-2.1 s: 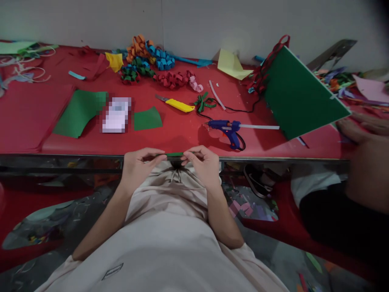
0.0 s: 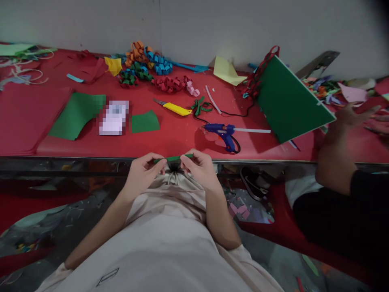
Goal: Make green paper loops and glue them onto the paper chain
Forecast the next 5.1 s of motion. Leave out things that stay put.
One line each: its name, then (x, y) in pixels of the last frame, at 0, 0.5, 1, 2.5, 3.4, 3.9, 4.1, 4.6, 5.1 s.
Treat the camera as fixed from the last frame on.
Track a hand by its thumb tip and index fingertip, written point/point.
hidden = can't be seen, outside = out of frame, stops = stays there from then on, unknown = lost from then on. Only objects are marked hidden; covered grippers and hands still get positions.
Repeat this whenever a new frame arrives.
narrow folded green paper strip: (174, 159) (160, 157) (171, 161) (163, 154) (166, 162) (169, 158) (167, 157) (163, 157) (204, 68)
left hand: (166, 160)/(165, 163) (166, 157)/(165, 166) (163, 160)/(162, 163) (161, 149)/(164, 149) (162, 160)/(167, 160) (167, 160)/(169, 160) (164, 161)/(168, 157) (162, 157)/(154, 151) (201, 55)/(187, 52)
right hand: (180, 157)/(182, 163) (171, 161)/(171, 168) (182, 155)/(182, 159) (164, 162)/(168, 158) (169, 164)/(159, 157) (166, 164)/(162, 155) (166, 165)/(164, 169) (172, 161)/(172, 169) (197, 153)/(188, 154)

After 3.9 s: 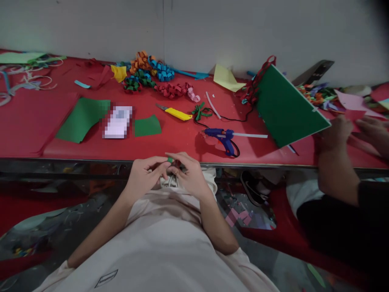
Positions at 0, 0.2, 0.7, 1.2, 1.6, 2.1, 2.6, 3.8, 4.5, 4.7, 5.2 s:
narrow folded green paper strip: (170, 161) (169, 160) (164, 160) (205, 78) hidden hidden hidden hidden hidden hidden hidden
small green paper rectangle: (147, 127) (147, 127) (147, 127) (147, 127) (147, 127) (159, 136) (167, 156) (172, 163) (171, 160) (170, 160) (170, 164)
left hand: (168, 163)/(170, 163) (166, 164)/(170, 160) (164, 160)/(157, 154) (201, 67)/(189, 64) (180, 108)/(175, 105) (160, 147)/(162, 138) (159, 152)/(157, 147) (165, 154)/(167, 151) (167, 152)/(164, 152) (170, 154)/(166, 151) (166, 150)/(168, 154)
right hand: (168, 167)/(164, 158) (168, 168)/(166, 172) (173, 164)/(174, 171) (198, 157)/(189, 157) (191, 164)/(183, 165) (186, 171)/(181, 171) (176, 156)/(175, 158) (185, 153)/(178, 150) (183, 151)/(179, 150) (183, 151)/(179, 150) (176, 155)/(174, 156)

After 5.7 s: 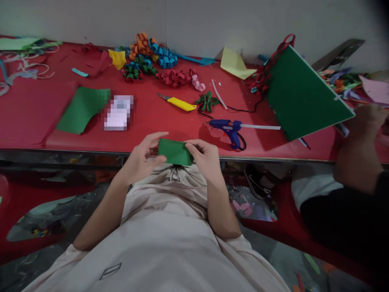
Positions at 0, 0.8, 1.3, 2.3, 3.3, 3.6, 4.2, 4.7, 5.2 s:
small green paper rectangle: (175, 152) (175, 152) (172, 156) (174, 150) (175, 152) (175, 154) (175, 150) (175, 143) (176, 145)
left hand: (170, 156)/(169, 136) (172, 151)/(170, 133) (171, 147)/(170, 146) (171, 155)/(169, 153) (169, 146)/(167, 146) (173, 149)/(171, 149) (173, 165)/(173, 151) (173, 143)/(162, 127) (174, 144)/(171, 142)
right hand: (185, 144)/(182, 144) (181, 147)/(179, 142) (179, 149)/(177, 147) (181, 148)/(179, 144) (182, 145)/(180, 151) (176, 150)/(176, 150) (188, 141)/(186, 144) (181, 148)/(183, 135) (180, 146)/(181, 140)

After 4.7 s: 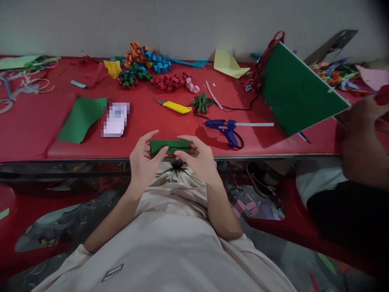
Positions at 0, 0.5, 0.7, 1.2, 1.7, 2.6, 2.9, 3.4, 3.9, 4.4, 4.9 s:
small green paper rectangle: (170, 147) (172, 149) (172, 150) (169, 149) (170, 150) (170, 155) (171, 154) (168, 156) (168, 159) stops
left hand: (168, 147)/(157, 132) (169, 148)/(167, 146) (171, 148)/(168, 148) (168, 148)/(165, 150) (166, 148)/(165, 150) (169, 154)/(168, 154) (164, 151)/(167, 151) (166, 155)/(164, 151) (162, 153)/(163, 155) (163, 152)/(163, 152) (163, 153)/(168, 153)
right hand: (176, 151)/(178, 138) (175, 150)/(177, 144) (177, 148)/(178, 145) (177, 152)/(175, 141) (177, 153)/(176, 144) (171, 153)/(171, 154) (176, 151)/(172, 152) (176, 152)/(172, 154) (176, 156)/(169, 154) (175, 152)/(172, 150) (175, 153)/(170, 156)

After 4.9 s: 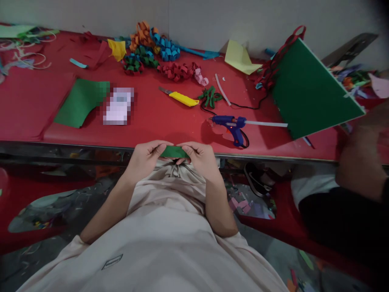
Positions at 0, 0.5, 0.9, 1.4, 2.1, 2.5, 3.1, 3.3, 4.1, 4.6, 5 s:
small green paper rectangle: (174, 152) (176, 147) (176, 146) (176, 145) (175, 146) (175, 145) (175, 148) (174, 147) (173, 152) (174, 142) (176, 133)
left hand: (168, 145)/(172, 146) (171, 153)/(171, 150) (172, 145)/(166, 136) (173, 145)/(168, 138) (172, 144)/(169, 140) (171, 144)/(169, 141) (172, 145)/(172, 145) (170, 144)/(172, 144) (169, 150)/(171, 150) (166, 136)/(167, 136) (169, 129)/(171, 130)
right hand: (180, 146)/(174, 149) (181, 146)/(177, 145) (179, 151)/(175, 142) (181, 147)/(178, 140) (181, 146)/(178, 143) (179, 146)/(179, 142) (179, 147)/(175, 147) (182, 147)/(176, 145) (176, 151)/(172, 152) (186, 142)/(186, 145) (186, 138)/(185, 130)

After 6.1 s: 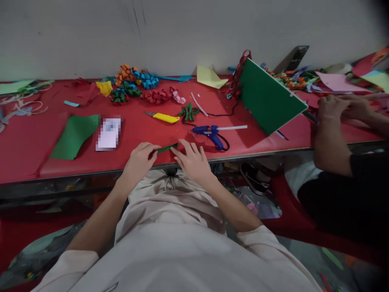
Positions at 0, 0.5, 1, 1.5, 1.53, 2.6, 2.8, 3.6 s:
blue hot glue gun: (209, 133) (209, 133) (198, 138) (179, 145) (178, 145) (194, 136) (207, 134) (207, 134)
left hand: (156, 151)/(161, 148) (156, 154)/(161, 151) (158, 151)/(160, 149) (158, 151)/(161, 150) (158, 151)/(161, 150) (157, 152)/(160, 150) (159, 153)/(162, 152) (162, 163)/(162, 152)
right hand: (178, 158)/(173, 148) (215, 151)/(217, 146) (198, 144)/(200, 146) (180, 151)/(187, 152) (180, 151)/(187, 152) (194, 142)/(201, 145) (204, 138)/(208, 140) (169, 151)/(164, 145)

